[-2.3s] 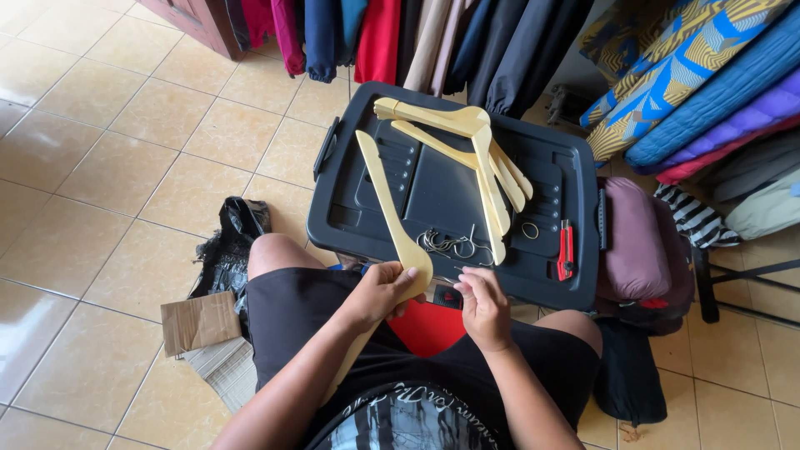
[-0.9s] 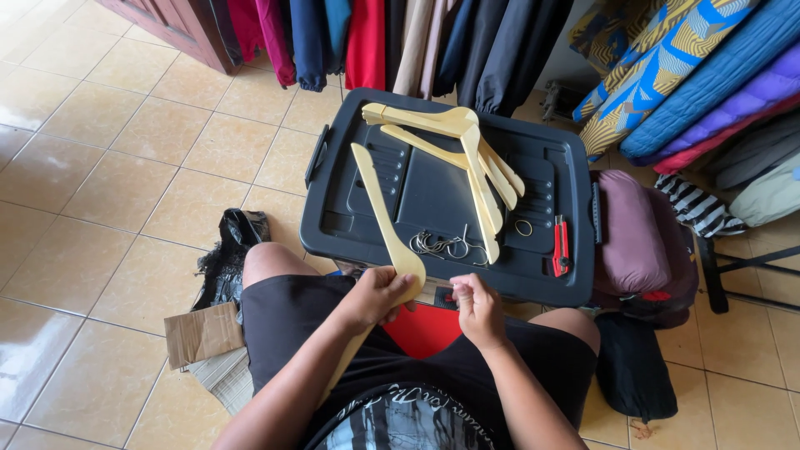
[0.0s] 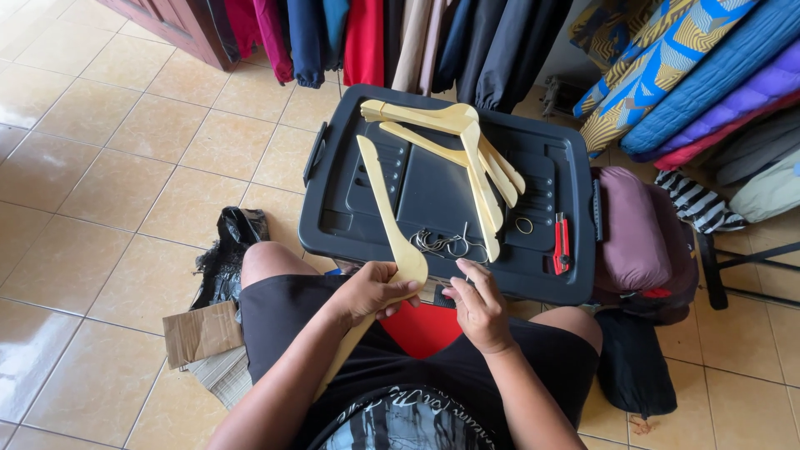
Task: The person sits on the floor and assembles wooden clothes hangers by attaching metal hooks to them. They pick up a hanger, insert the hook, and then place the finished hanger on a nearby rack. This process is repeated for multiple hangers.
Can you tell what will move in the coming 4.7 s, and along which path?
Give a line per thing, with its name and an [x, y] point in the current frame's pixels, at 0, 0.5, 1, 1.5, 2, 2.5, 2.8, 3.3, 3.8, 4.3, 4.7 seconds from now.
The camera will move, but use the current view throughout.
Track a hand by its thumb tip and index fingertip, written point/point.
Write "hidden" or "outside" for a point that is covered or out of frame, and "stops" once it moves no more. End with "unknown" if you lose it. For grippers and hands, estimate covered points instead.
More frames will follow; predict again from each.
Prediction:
metal hanger hook: [452, 284] [453, 283] [443, 266] [441, 269] [458, 285] [446, 278] [446, 275] [451, 280] [440, 263] [455, 283] [452, 266]
left hand: [418, 284]/[411, 287] [421, 291]/[416, 290] [403, 270]/[400, 279] [407, 272]/[402, 283] [428, 298]/[424, 302] [409, 274]/[405, 289] [412, 280]/[408, 289] [417, 286]/[414, 289] [408, 265]/[404, 277] [421, 287]/[416, 294] [410, 270]/[405, 282]
right hand: [442, 286]/[449, 276] [453, 274]/[455, 287] [440, 287]/[441, 272] [433, 288]/[440, 281] [460, 274]/[459, 287] [439, 282]/[445, 267] [439, 282]/[445, 276] [454, 272]/[453, 283] [438, 280]/[436, 269] [460, 270]/[456, 280] [456, 273]/[457, 260]

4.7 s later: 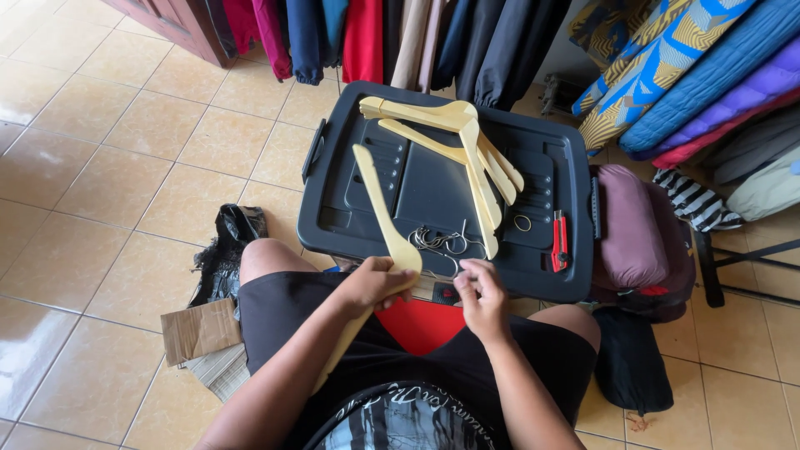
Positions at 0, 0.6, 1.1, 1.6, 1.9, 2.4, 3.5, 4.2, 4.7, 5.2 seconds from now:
left hand: [412, 272]/[407, 283] [418, 278]/[410, 285] [416, 278]/[412, 281] [406, 274]/[402, 282] [414, 282]/[406, 288] [418, 285]/[415, 287] [419, 287]/[414, 291] [415, 282]/[408, 289] [419, 280]/[417, 286] [413, 274]/[410, 283]
right hand: [458, 275]/[459, 262] [442, 281]/[446, 279] [461, 273]/[452, 269] [435, 290]/[437, 279] [448, 281]/[444, 285] [468, 271]/[459, 271] [457, 276]/[448, 280] [455, 276]/[443, 285] [469, 268]/[461, 269] [443, 279]/[444, 277]

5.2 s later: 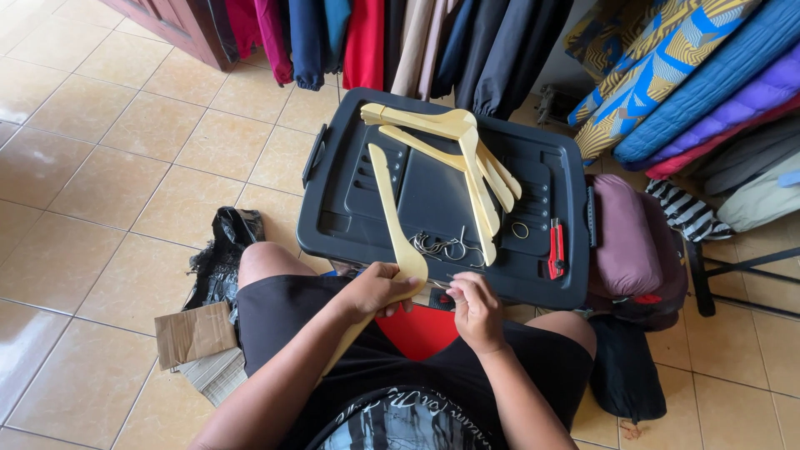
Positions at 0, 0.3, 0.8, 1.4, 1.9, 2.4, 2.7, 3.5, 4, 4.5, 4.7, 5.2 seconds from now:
metal hanger hook: [449, 284] [457, 287] [447, 273] [458, 290] [453, 276] [450, 286] [454, 290] [442, 279] [457, 288] [446, 268] [445, 283] [452, 290]
right hand: [446, 286]/[447, 283] [458, 281]/[454, 289] [454, 289]/[446, 274] [464, 282]/[466, 284] [454, 285]/[455, 271] [446, 287]/[448, 286] [456, 281]/[451, 296] [434, 292]/[439, 285] [455, 279]/[454, 280] [438, 291]/[445, 271] [436, 285]/[444, 278] [449, 284]/[446, 297]

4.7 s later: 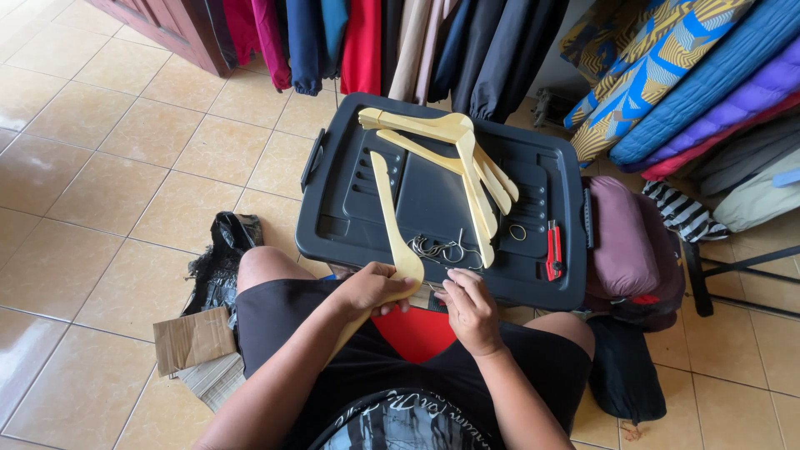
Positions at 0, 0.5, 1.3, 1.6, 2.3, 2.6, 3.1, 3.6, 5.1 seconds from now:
metal hanger hook: [444, 285] [450, 292] [438, 274] [442, 283] [447, 286] [444, 282] [451, 288] [446, 288] [458, 230]
left hand: [412, 281]/[407, 291] [421, 293]/[417, 297] [409, 274]/[405, 285] [412, 278]/[407, 285] [413, 278]/[411, 281] [411, 280]/[409, 286] [419, 288]/[416, 291] [413, 284]/[410, 292] [412, 268]/[407, 258]
right hand: [434, 287]/[442, 280] [447, 286]/[444, 299] [431, 294]/[437, 287] [433, 295]/[439, 293] [447, 291]/[448, 275] [436, 296]/[438, 288] [460, 278]/[458, 276] [440, 291]/[444, 284] [473, 275]/[477, 257]

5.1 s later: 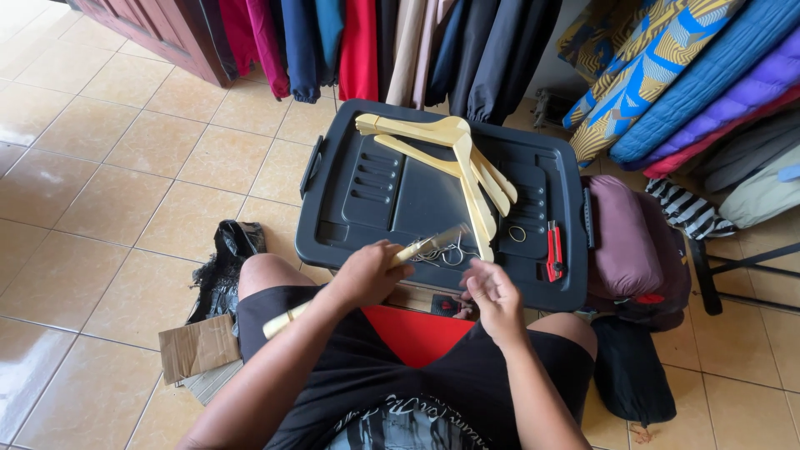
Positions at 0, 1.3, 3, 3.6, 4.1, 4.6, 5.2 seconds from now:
wooden hanger: [398, 257] [464, 188] outside outside outside hidden hidden
metal hanger hook: [452, 234] [476, 152] hidden hidden hidden hidden hidden
wooden hanger: [456, 132] [456, 132] [456, 132] [456, 132] [456, 132] [466, 145] [473, 131]
left hand: [407, 272]/[402, 262] [473, 130]/[487, 147] unknown
right hand: [469, 278]/[472, 260] [525, 266]/[512, 270] outside outside [528, 103]/[530, 102] [478, 192]/[487, 185] [484, 184]/[496, 178]

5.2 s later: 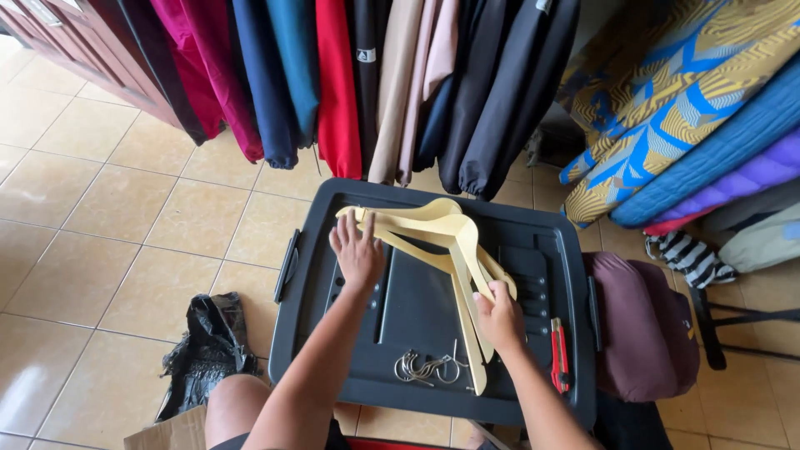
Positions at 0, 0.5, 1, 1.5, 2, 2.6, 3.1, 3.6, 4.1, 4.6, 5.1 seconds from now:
wooden hanger: [461, 230] [516, 226] [388, 285] [391, 380] [394, 439] outside outside outside outside outside outside
metal hanger hook: hidden hidden [447, 352] [449, 357] [457, 414] outside outside outside outside outside outside
left hand: [380, 243]/[372, 214] [364, 226]/[354, 204] [400, 282]/[401, 289] [410, 394]/[405, 401] outside outside outside outside outside outside outside
right hand: [475, 296]/[487, 288] [507, 302]/[515, 299] [434, 368]/[435, 361] [456, 363]/[460, 361] [468, 422]/[466, 421] outside outside outside outside outside outside

